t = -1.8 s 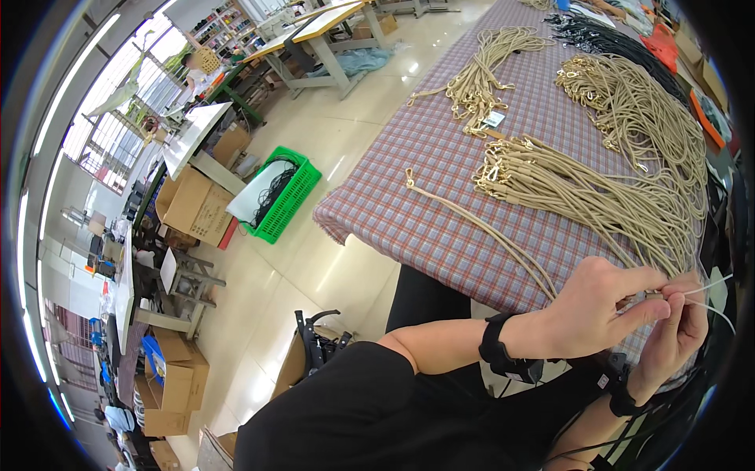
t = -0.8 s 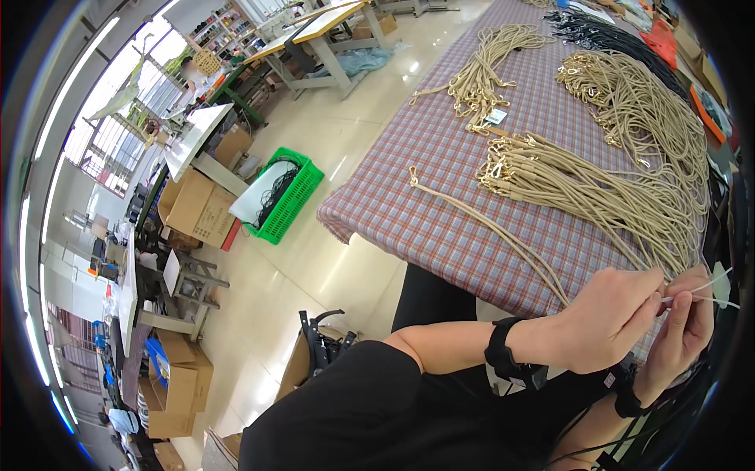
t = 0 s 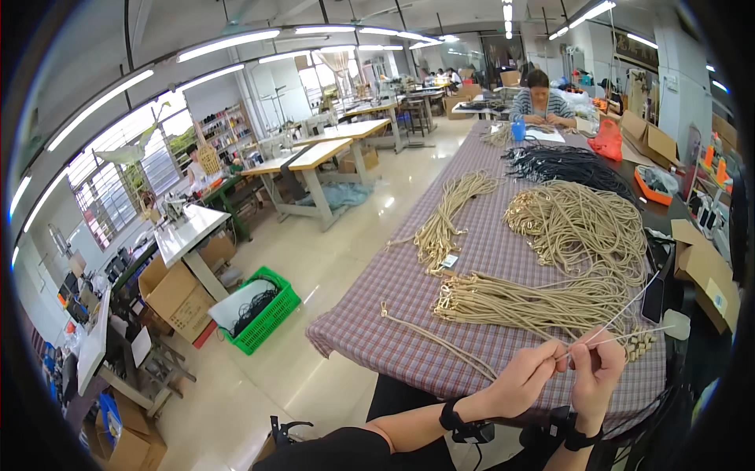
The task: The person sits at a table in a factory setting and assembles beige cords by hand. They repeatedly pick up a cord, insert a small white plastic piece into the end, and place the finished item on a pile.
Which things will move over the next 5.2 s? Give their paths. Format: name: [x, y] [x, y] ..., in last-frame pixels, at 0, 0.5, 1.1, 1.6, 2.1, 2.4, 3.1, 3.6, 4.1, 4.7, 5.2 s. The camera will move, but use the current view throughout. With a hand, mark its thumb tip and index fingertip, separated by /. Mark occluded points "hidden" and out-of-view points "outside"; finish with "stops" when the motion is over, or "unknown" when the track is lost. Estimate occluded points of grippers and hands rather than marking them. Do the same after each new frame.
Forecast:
beige cord with gold clasp: [462, 353] [472, 361] [475, 358] [472, 358] [471, 357] [489, 361] [478, 353] [476, 344] [467, 341] [472, 339] [476, 339]
thin white plastic threading strand: [602, 337] [615, 338] [610, 339] [608, 340] [614, 341] [635, 339] [549, 334] [545, 328] hidden hidden hidden
small beige cord sleeve: hidden hidden hidden hidden hidden [571, 367] [572, 343] hidden hidden hidden hidden
left hand: [554, 359]/[555, 369] [561, 364]/[562, 376] [555, 352]/[556, 366] [555, 352]/[559, 364] [558, 356]/[561, 365] [566, 367]/[563, 373] [564, 348]/[567, 346] [555, 339]/[548, 347] [554, 329]/[549, 333] [553, 356]/[559, 350] [562, 353]/[562, 350]
right hand: [577, 344]/[579, 355] [598, 341]/[593, 354] [591, 344]/[589, 356] [601, 337]/[595, 350] [613, 338]/[606, 351] [649, 325]/[638, 337] [572, 349]/[568, 334] [601, 328]/[601, 319] [636, 331]/[640, 320] [589, 361]/[599, 332] [584, 348]/[587, 346]

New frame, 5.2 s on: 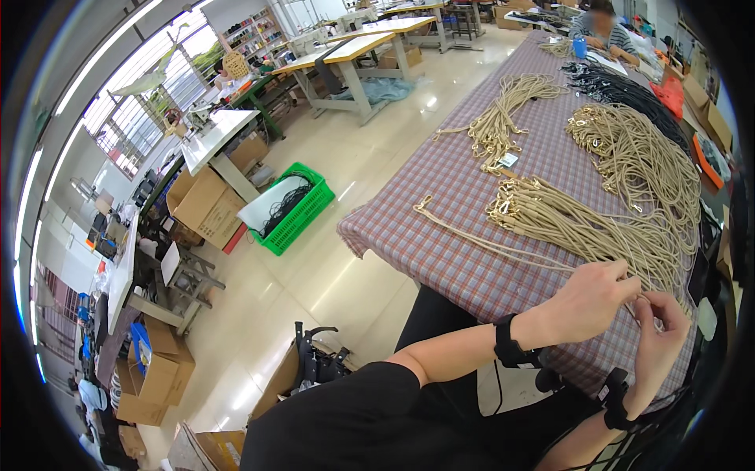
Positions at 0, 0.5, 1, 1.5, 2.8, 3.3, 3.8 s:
beige cord with gold clasp: [531, 258] [546, 265] [626, 286] [654, 308] [628, 303] [617, 291] [605, 280]
left hand: [621, 301]/[622, 298] [629, 297]/[622, 294] [609, 278]/[606, 279] [576, 270]/[569, 272] [572, 270]/[568, 263] [575, 265]/[571, 260] [586, 277]/[582, 273]
right hand: [641, 303]/[643, 302] [669, 300]/[667, 304] [706, 315]/[698, 316] unknown

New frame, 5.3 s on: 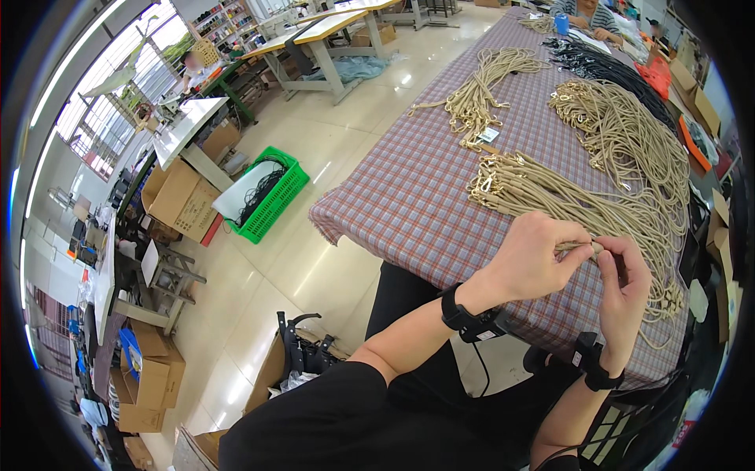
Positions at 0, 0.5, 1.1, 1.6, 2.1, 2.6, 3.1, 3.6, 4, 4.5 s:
small beige cord sleeve: [595, 248] [600, 244] [603, 247] [594, 245] [604, 254] [602, 247] [585, 237] [590, 234] [581, 235] hidden
left hand: [586, 251]/[584, 247] [588, 245]/[587, 241] [594, 250]/[590, 249] [592, 241]/[598, 234] [596, 250]/[598, 246] [596, 254]/[596, 241] [581, 243]/[584, 230] [562, 227]/[569, 217] [569, 235]/[575, 226] [575, 234]/[575, 232]
right hand: [602, 252]/[602, 247] [605, 251]/[606, 242] [605, 249]/[606, 245] [609, 248]/[602, 255] [607, 257]/[606, 260] [608, 252]/[609, 255] [599, 247]/[600, 245] [601, 249]/[602, 245] [587, 245]/[592, 233] [588, 246]/[595, 229]

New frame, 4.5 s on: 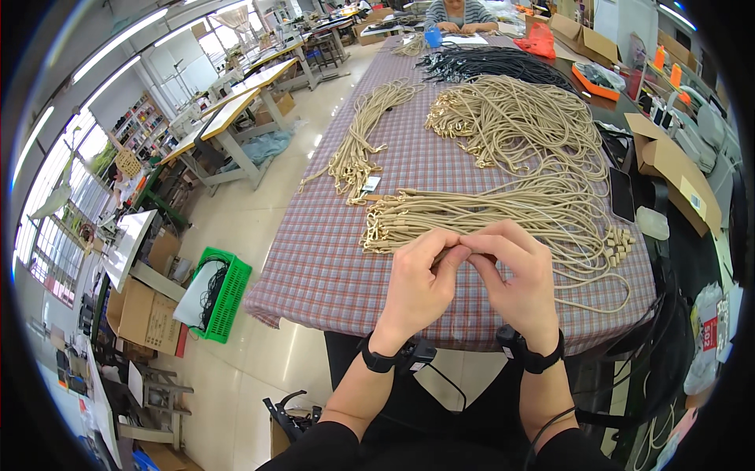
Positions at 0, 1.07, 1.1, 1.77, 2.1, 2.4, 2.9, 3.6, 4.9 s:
beige cord with gold clasp: [486, 256] [515, 251] [515, 249] [523, 250] [525, 249] [517, 243] [516, 242] [505, 237] [503, 249]
small beige cord sleeve: hidden [481, 251] [481, 249] [490, 253] [498, 249] [492, 241] [484, 244] [479, 247] [476, 244]
left hand: [462, 247]/[462, 245] [470, 253]/[474, 252] [469, 253]/[473, 251] [489, 262]/[486, 253] [487, 249]/[482, 246] [486, 246]/[479, 242] [488, 252]/[492, 230] [485, 250]/[482, 243] [468, 254]/[471, 234]
right hand: [476, 253]/[472, 236] [490, 254]/[492, 249] [491, 251]/[493, 247] [497, 254]/[500, 250] [506, 254]/[506, 247] [506, 246]/[505, 239] [495, 245]/[495, 241] [511, 234]/[515, 236] [486, 251]/[485, 249]

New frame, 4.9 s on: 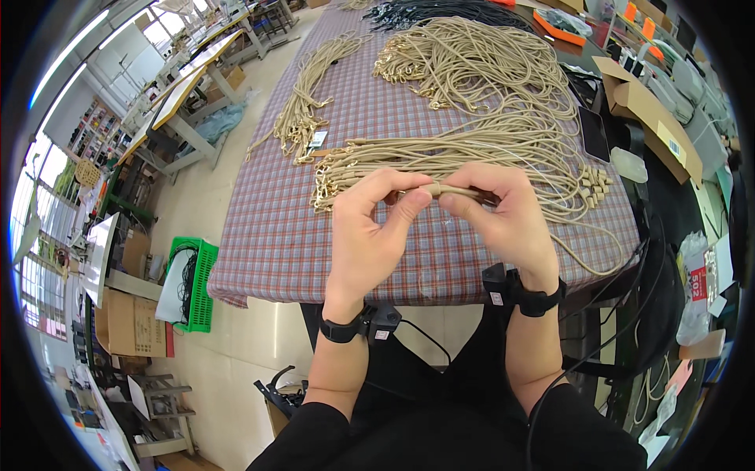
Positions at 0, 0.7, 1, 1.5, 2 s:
beige cord with gold clasp: [466, 193] [476, 204] [476, 204] [453, 181] [458, 192]
left hand: [425, 201]/[427, 179] [423, 190]/[435, 179] [418, 191]/[433, 182] [315, 182]/[320, 173] [329, 184]/[325, 166]
right hand: [446, 197]/[444, 195] [450, 206]/[448, 206] [447, 207]/[444, 207] [521, 184]/[517, 177] [576, 174]/[572, 158]

